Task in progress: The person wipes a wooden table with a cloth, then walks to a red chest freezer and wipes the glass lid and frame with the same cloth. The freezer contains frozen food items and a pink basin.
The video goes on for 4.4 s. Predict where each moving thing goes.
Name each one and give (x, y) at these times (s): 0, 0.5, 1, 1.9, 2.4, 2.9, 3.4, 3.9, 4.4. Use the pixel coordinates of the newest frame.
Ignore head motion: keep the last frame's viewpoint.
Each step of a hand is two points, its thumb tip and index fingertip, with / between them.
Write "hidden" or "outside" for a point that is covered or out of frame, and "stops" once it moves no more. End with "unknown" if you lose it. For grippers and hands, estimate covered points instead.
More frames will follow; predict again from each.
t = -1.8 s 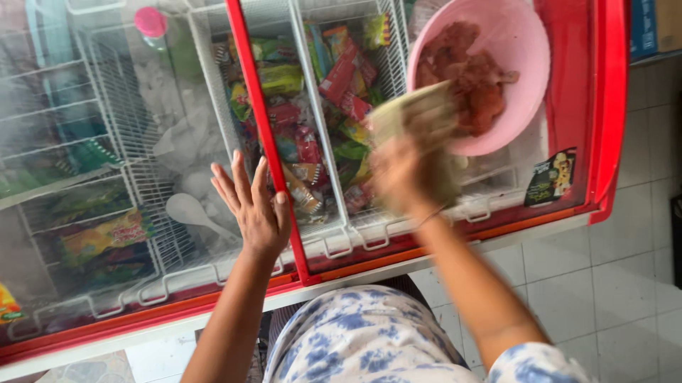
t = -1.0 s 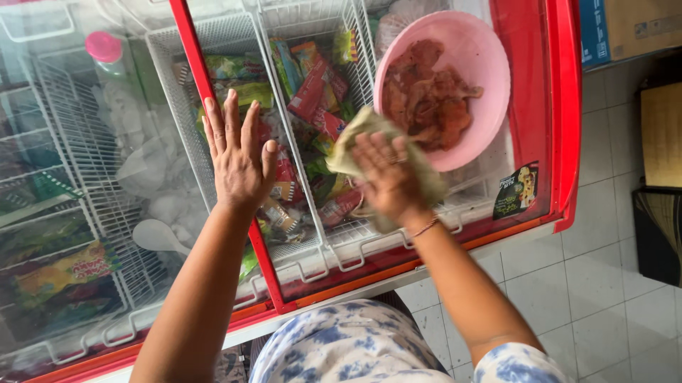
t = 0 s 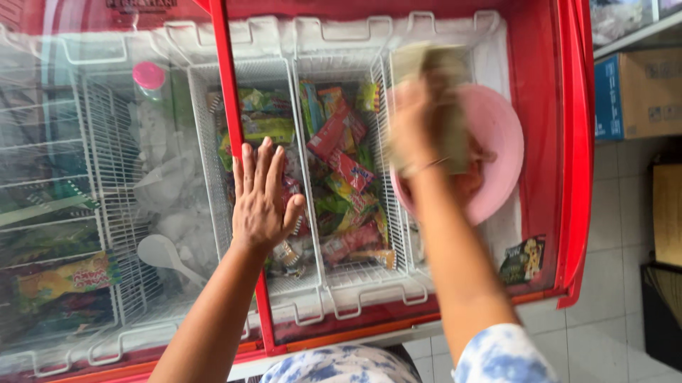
beige cleaning cloth: (432, 106) (408, 54) (338, 22) (443, 19) (500, 24) (461, 31) (527, 23) (542, 26) (475, 8)
right hand: (394, 93)/(407, 64) (355, 38)/(362, 1) (298, 3)/outside (412, 6)/(415, 4) (459, 6)/(466, 2) (442, 10)/(448, 8) (491, 7)/outside (518, 8)/outside outside

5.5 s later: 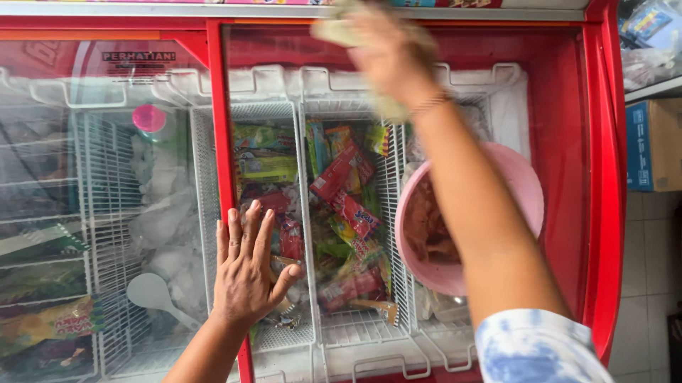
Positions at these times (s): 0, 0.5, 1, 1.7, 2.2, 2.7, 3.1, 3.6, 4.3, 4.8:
beige cleaning cloth: (378, 53) (414, 57) (531, 52) (582, 114) (604, 70) (631, 131) (596, 39) (611, 84) (604, 152) (606, 189)
left hand: (300, 264)/(266, 210) (308, 264)/(274, 209) (309, 261)/(274, 208) (304, 257)/(268, 208) stops
right hand: (362, 51)/(358, 23) (388, 32)/(396, 2) (531, 17)/outside (583, 112)/(590, 90) (599, 59)/(623, 36) (659, 79)/(661, 84) (602, 39)/(600, 21) (615, 44)/(617, 20) (617, 122)/(625, 117) (619, 182)/(612, 164)

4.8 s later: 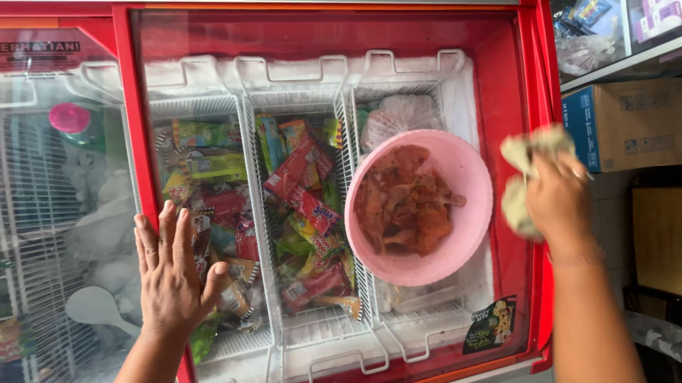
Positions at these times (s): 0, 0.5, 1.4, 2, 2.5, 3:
beige cleaning cloth: (535, 176) (551, 74) (527, 226) (453, 93) (427, 81) (438, 100)
right hand: (545, 168)/(539, 151) (550, 110)/(547, 90) (500, 217)/(522, 197) (435, 106)/(439, 87) (413, 100)/(413, 79) (423, 115)/(426, 91)

